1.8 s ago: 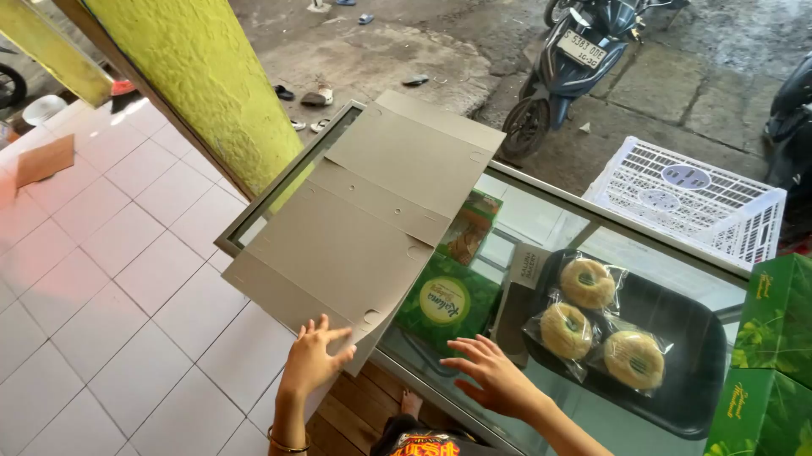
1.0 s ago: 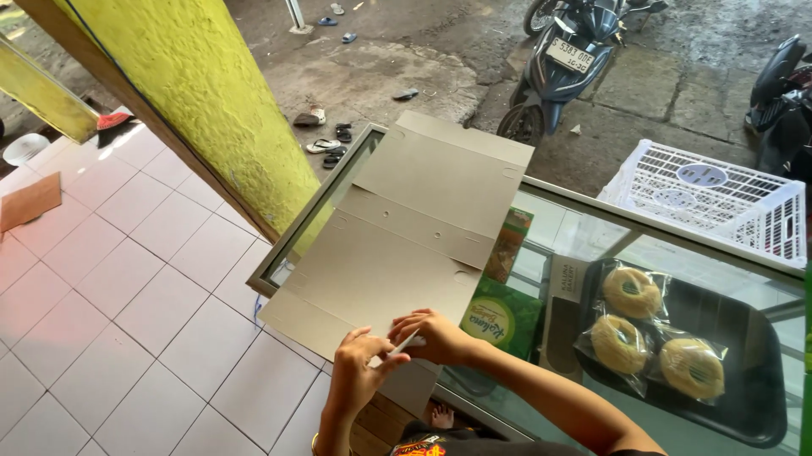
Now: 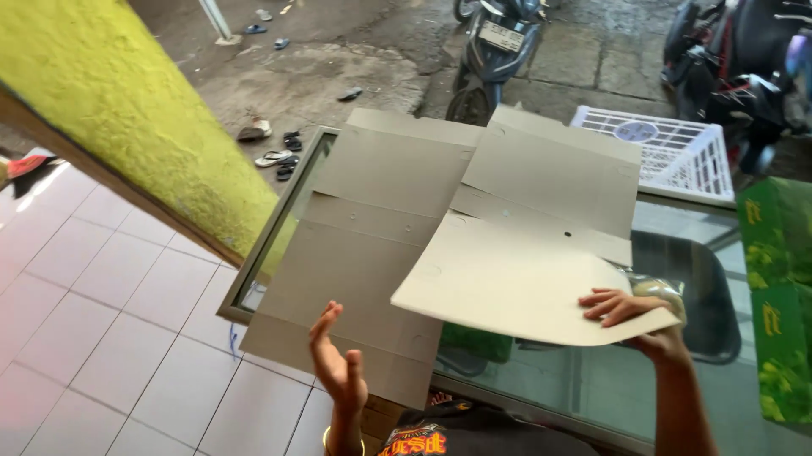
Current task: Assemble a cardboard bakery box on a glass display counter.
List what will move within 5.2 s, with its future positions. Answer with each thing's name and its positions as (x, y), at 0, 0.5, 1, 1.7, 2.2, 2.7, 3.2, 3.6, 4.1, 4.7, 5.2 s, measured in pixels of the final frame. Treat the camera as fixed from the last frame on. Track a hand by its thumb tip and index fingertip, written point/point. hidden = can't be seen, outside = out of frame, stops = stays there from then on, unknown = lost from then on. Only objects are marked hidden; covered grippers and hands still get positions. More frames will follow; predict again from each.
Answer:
flat cardboard bakery box blank, grey inside and green outside: (539, 234) (583, 259) (628, 276) (618, 274) (615, 273) (621, 266) (617, 242) (602, 217) (607, 260) (635, 349) (596, 328)
left hand: (351, 346)/(327, 311) (515, 371)/(540, 358) (594, 413)/(602, 412) (610, 400)/(595, 378) (573, 369)/(532, 316) (608, 370)/(610, 330) (617, 368)/(602, 306) (601, 334)/(595, 280) (612, 379)/(604, 340) (655, 385)/(627, 386) (592, 290)/(562, 288)
right hand: (621, 336)/(605, 327) (651, 406)/(647, 384) outside/(678, 408) (673, 404)/(675, 388) (657, 400)/(677, 373) (631, 393)/(634, 358) (624, 378)/(642, 325) (611, 334)/(621, 294) (634, 380)/(634, 351) (697, 421)/(700, 392) (571, 388)/(584, 338)

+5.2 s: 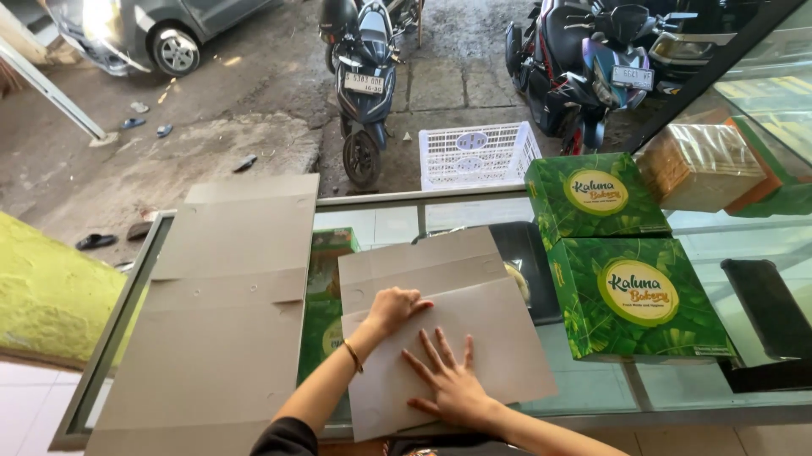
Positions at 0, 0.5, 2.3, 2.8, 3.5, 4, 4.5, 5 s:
flat cardboard bakery box blank, grey inside and green outside: (441, 336) (426, 306) (429, 297) (429, 299) (437, 308) (513, 295) (470, 286) (451, 308)
left hand: (430, 302)/(410, 306) (416, 299)/(422, 273) (423, 304)/(400, 269) (408, 297)/(393, 275) (423, 357)/(446, 341) (500, 432)/(524, 356) (484, 402)/(468, 315) (431, 338)/(431, 311)
right hand: (408, 400)/(406, 350) (430, 355)/(416, 322) unknown

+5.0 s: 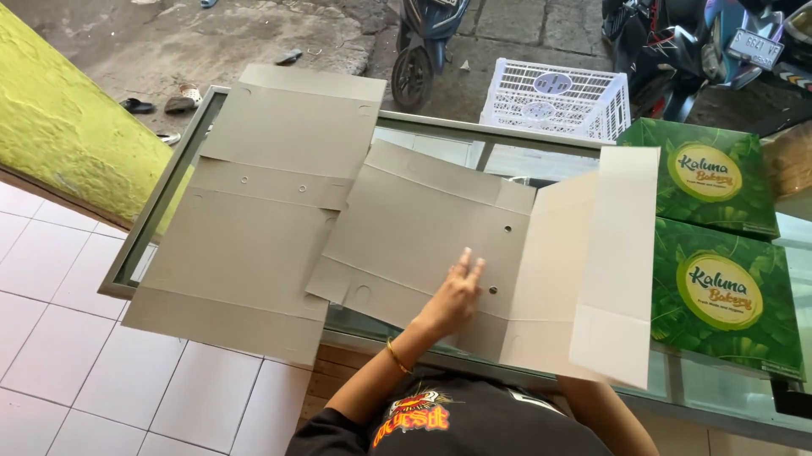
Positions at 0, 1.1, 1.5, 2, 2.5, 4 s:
flat cardboard bakery box blank, grey inside and green outside: (507, 263) (418, 222) (431, 243) (436, 239) stops
left hand: (480, 289)/(485, 262) (454, 331)/(444, 297) (433, 308)/(422, 300) (430, 311)/(421, 303) stops
right hand: (529, 259)/(507, 252) (454, 233)/(478, 208) (440, 267)/(473, 252) (466, 202)/(486, 168) (452, 255)/(456, 219) (464, 303)/(469, 276)

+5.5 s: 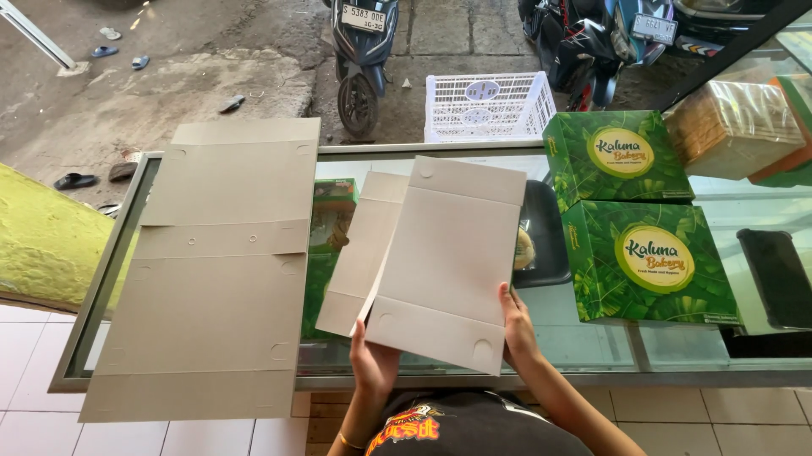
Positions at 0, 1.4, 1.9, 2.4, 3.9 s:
flat cardboard bakery box blank, grey inside and green outside: (438, 263) (486, 272) (485, 266) (443, 250) (467, 270)
left hand: (358, 321)/(384, 306) (344, 307)/(302, 299) (331, 302)/(319, 312) (308, 209)/(321, 210) (375, 257)/(356, 230)
right hand: (506, 283)/(490, 277) (598, 278)/(597, 246) (609, 278)/(606, 249) (536, 246)/(533, 218) (544, 255)/(536, 227)

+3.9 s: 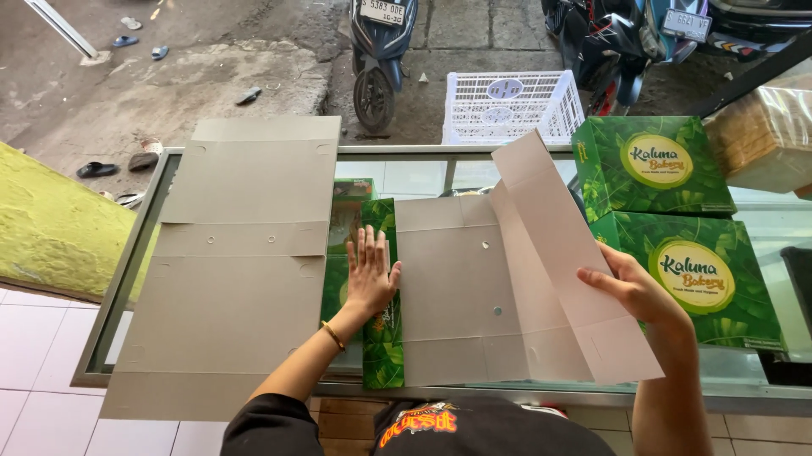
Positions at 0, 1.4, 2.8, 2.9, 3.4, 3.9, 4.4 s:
left hand: (397, 263)/(378, 234) (405, 270)/(373, 235) (318, 211)/(323, 209) (324, 214)/(331, 210) (326, 215)/(339, 209) (328, 213)/(344, 207) (332, 212)/(348, 209)
right hand: (581, 272)/(571, 240) (588, 275)/(579, 242) (457, 263)/(430, 224) (418, 241)/(391, 201) (372, 193)/(356, 182) (381, 195)/(361, 185) (369, 179)/(368, 181)

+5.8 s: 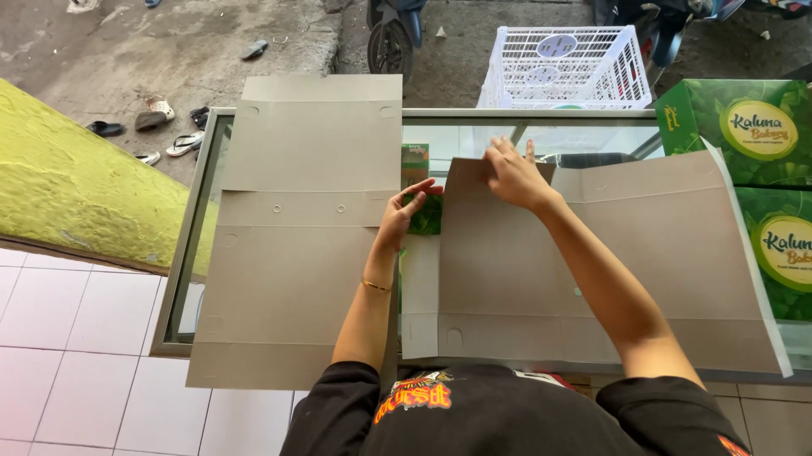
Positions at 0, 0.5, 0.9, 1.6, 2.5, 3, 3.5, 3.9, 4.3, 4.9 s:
flat cardboard bakery box blank, grey inside and green outside: (574, 260) (581, 282) (576, 253) (572, 252) (556, 258) (555, 251) (554, 254) (556, 258) stops
left hand: (424, 193)/(434, 181) (430, 216)/(449, 196) (470, 236)/(462, 210) (528, 209)/(509, 180) (509, 231)/(510, 198) stops
right hand: (493, 180)/(487, 160) (484, 240)/(468, 212) (484, 232)/(481, 200) (516, 217)/(515, 191) (558, 181)/(548, 167) (545, 179)/(546, 159) (549, 181)/(549, 165) (560, 207)/(558, 205) (574, 200)/(561, 195) (589, 195)/(581, 193)

